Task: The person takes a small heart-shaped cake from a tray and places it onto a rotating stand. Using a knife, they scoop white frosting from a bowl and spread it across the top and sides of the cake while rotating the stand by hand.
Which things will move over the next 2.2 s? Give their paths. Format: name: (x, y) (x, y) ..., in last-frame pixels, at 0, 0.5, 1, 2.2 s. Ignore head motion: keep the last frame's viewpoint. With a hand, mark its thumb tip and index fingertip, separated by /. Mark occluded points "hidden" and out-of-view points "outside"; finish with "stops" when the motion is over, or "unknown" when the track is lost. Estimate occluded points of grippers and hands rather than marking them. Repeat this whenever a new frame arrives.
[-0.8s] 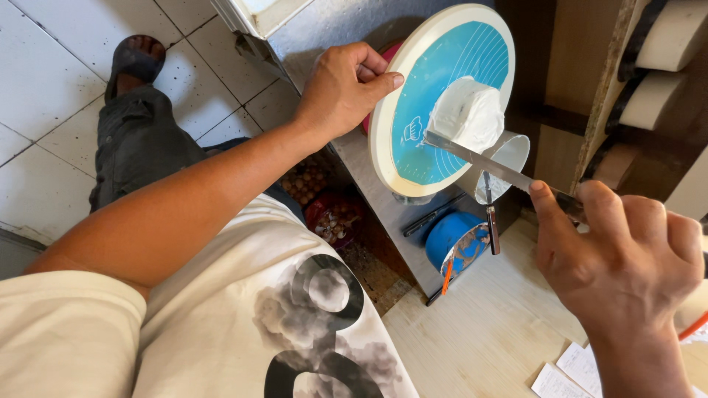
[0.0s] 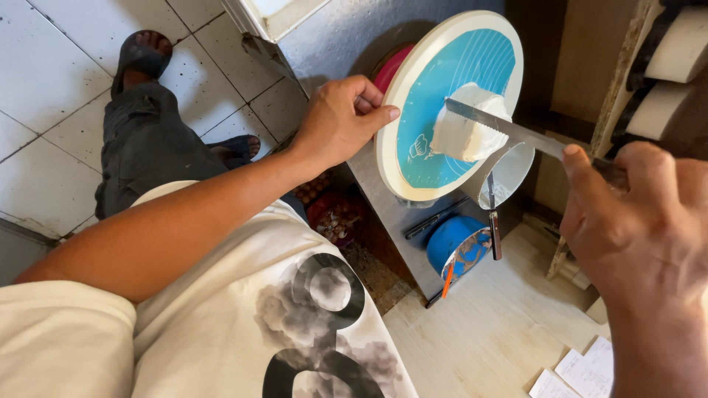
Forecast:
long serrated knife with black handle: (533, 137) (516, 230) (465, 225) (536, 201)
white rotating cake stand with blue top: (451, 105) (470, 108) (463, 115) (459, 111)
white frosted heart-shaped cake: (471, 123) (492, 125) (480, 119) (484, 127)
left hand: (397, 111)/(382, 114) (401, 120)/(385, 110) (392, 129)/(381, 124) (433, 46)/(425, 47)
right hand: (595, 150)/(572, 154) (503, 246)/(517, 236) (449, 250)/(451, 240) (590, 225)/(570, 225)

